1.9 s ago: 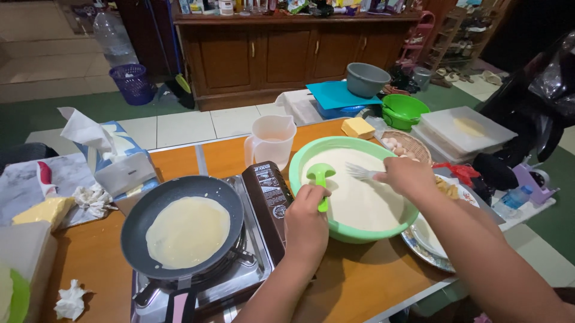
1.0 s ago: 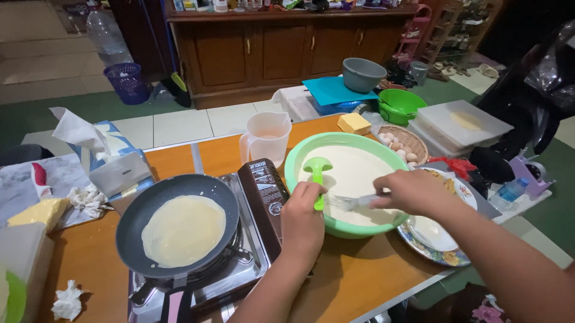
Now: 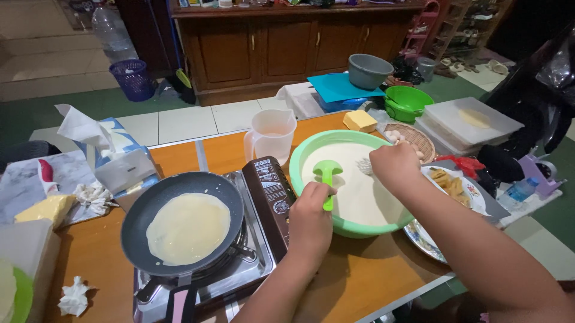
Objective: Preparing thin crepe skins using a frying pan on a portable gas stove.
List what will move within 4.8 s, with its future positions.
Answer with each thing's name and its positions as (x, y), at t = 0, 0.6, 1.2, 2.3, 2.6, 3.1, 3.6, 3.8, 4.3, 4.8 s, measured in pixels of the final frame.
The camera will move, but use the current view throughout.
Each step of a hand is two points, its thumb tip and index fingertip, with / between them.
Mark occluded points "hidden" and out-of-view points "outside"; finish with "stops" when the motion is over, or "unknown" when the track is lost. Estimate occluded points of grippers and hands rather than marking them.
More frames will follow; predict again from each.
metal whisk: (367, 166) (395, 197) (338, 194) (332, 177) (349, 194) (405, 196) (386, 164) (368, 161) (372, 202) (394, 174)
green plastic ladle: (328, 180) (323, 181) (314, 174) (312, 172) (314, 172) (317, 173) stops
left hand: (326, 206)/(333, 192) (322, 203)/(329, 191) (317, 197)/(316, 182) (314, 194)/(314, 181) (315, 196)/(316, 181) (317, 199)/(318, 183) stops
right hand: (389, 165)/(390, 165) (402, 192)/(407, 179) (354, 193)/(359, 176) (347, 181)/(355, 172) (367, 198)/(369, 188) (415, 203)/(429, 184) (401, 170)/(407, 155) (377, 164)/(389, 151) (388, 209)/(390, 197) (401, 183)/(417, 175)

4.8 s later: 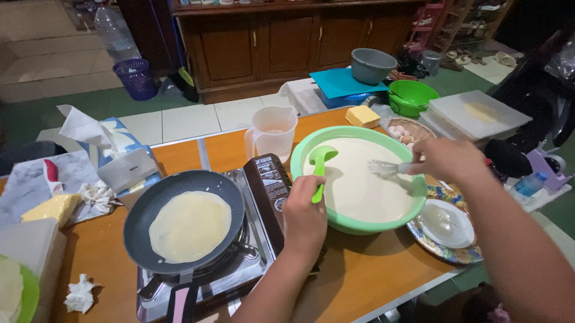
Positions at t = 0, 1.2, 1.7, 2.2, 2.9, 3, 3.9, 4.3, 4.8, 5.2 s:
metal whisk: (397, 169) (384, 165) (400, 162) (418, 164) (416, 165) (416, 164) (408, 169) (409, 169) (414, 168) (412, 173)
green plastic ladle: (320, 170) (326, 174) (326, 175) (327, 176) (330, 178) stops
left hand: (321, 193)/(322, 179) (325, 197)/(328, 185) (325, 198)/(329, 186) (325, 202)/(329, 187) (326, 204)/(333, 188) stops
right hand: (405, 177)/(421, 169) (400, 176)/(409, 166) (409, 165)/(419, 155) (442, 169)/(438, 158) (441, 174)/(428, 151) (442, 174)/(429, 150) (422, 177)/(425, 166) (417, 173)/(421, 165) (417, 155)/(426, 152) (408, 152)/(414, 153)

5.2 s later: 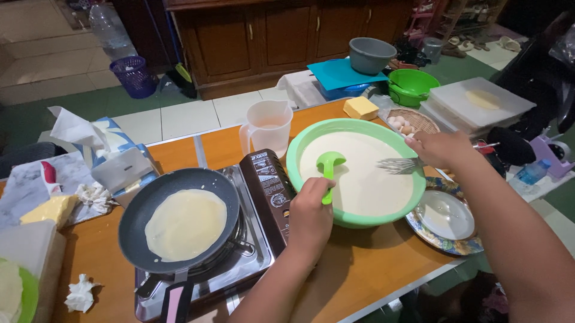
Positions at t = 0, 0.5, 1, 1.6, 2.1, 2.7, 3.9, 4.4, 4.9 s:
metal whisk: (413, 163) (428, 162) stops
green plastic ladle: (329, 173) (339, 174) (370, 190) (419, 187) (443, 186) (436, 195) hidden (419, 205) (419, 205)
left hand: (327, 197)/(332, 183) (334, 200)/(341, 184) (405, 216)/(396, 192) (411, 295)/(423, 269) outside outside/(278, 322) outside (110, 283)/(110, 280) unknown
right hand: (409, 143)/(416, 143) (419, 132)/(422, 134) (452, 220)/(446, 182) (519, 204)/(513, 179) (545, 195)/(527, 184) (535, 214)/(534, 210) (404, 214)/(410, 185) (324, 166)/(260, 147) (367, 157)/(280, 131)

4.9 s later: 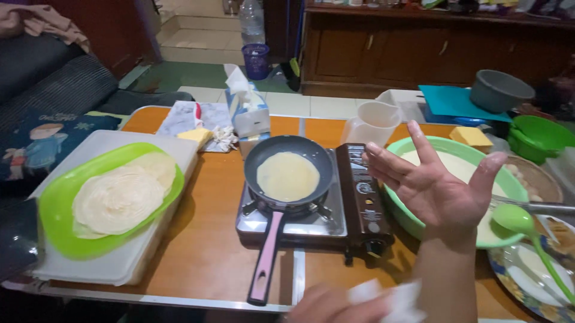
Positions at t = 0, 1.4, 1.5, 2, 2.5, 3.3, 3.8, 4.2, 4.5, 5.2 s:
crumpled white tissue: hidden (419, 169) (420, 171) (413, 168) (388, 161) (389, 163) (388, 163) (387, 166) (389, 168) (378, 163)
right hand: (507, 156)/(408, 122) (544, 167)/(450, 143) (546, 162)/(451, 136) (562, 160)/(463, 140) (415, 187)/(400, 139) (407, 185)/(390, 159) (408, 177)/(390, 163) (400, 182)/(389, 163) (410, 184)/(393, 167) (450, 188)/(391, 177)

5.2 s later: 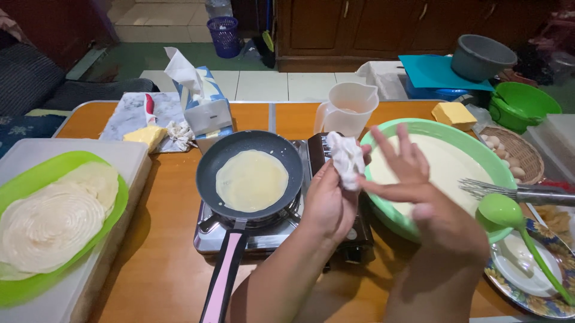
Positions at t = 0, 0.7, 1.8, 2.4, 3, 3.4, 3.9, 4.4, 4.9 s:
crumpled white tissue: (347, 160) (376, 180) (379, 168) (397, 159) (394, 153) (371, 172) (372, 173) (377, 166) (371, 164)
left hand: (338, 154)/(355, 146) (359, 162)/(395, 164) (361, 163)/(378, 167) (371, 175)/(372, 152) (381, 182)/(379, 165) (341, 150)/(364, 147) (376, 182)/(367, 148) (360, 163)/(355, 154) (374, 171)/(370, 151)
right hand: (424, 205)/(358, 183) (371, 181)/(420, 100) (395, 179)/(401, 139) (413, 153)/(412, 146) (416, 148)/(411, 142) (398, 168)/(393, 153) (393, 184)/(386, 149) (395, 152)/(398, 149) (391, 160)/(395, 141)

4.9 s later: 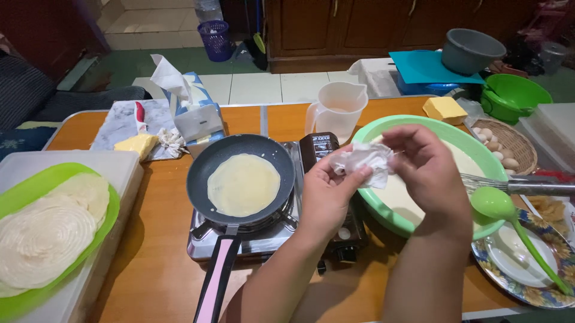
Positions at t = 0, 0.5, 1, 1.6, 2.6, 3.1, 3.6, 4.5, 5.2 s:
crumpled white tissue: (364, 163) (381, 185) (378, 172) (373, 182) (361, 158) (362, 162) (358, 159) (358, 162) (340, 150)
left hand: (367, 170)/(362, 150) (380, 183)/(393, 180) (378, 180)/(383, 173) (376, 174)/(381, 168) (355, 162)/(371, 156) (347, 156)/(362, 150) (338, 156)/(358, 154) (353, 160)/(365, 153) (342, 156)/(340, 141)
right hand: (383, 158)/(387, 139) (376, 191)/(379, 139) (373, 177)/(383, 162) (389, 177)/(382, 165) (375, 165)/(375, 153) (374, 183)/(374, 136) (378, 167)/(373, 154) (360, 177)/(367, 155) (455, 128)/(396, 108)

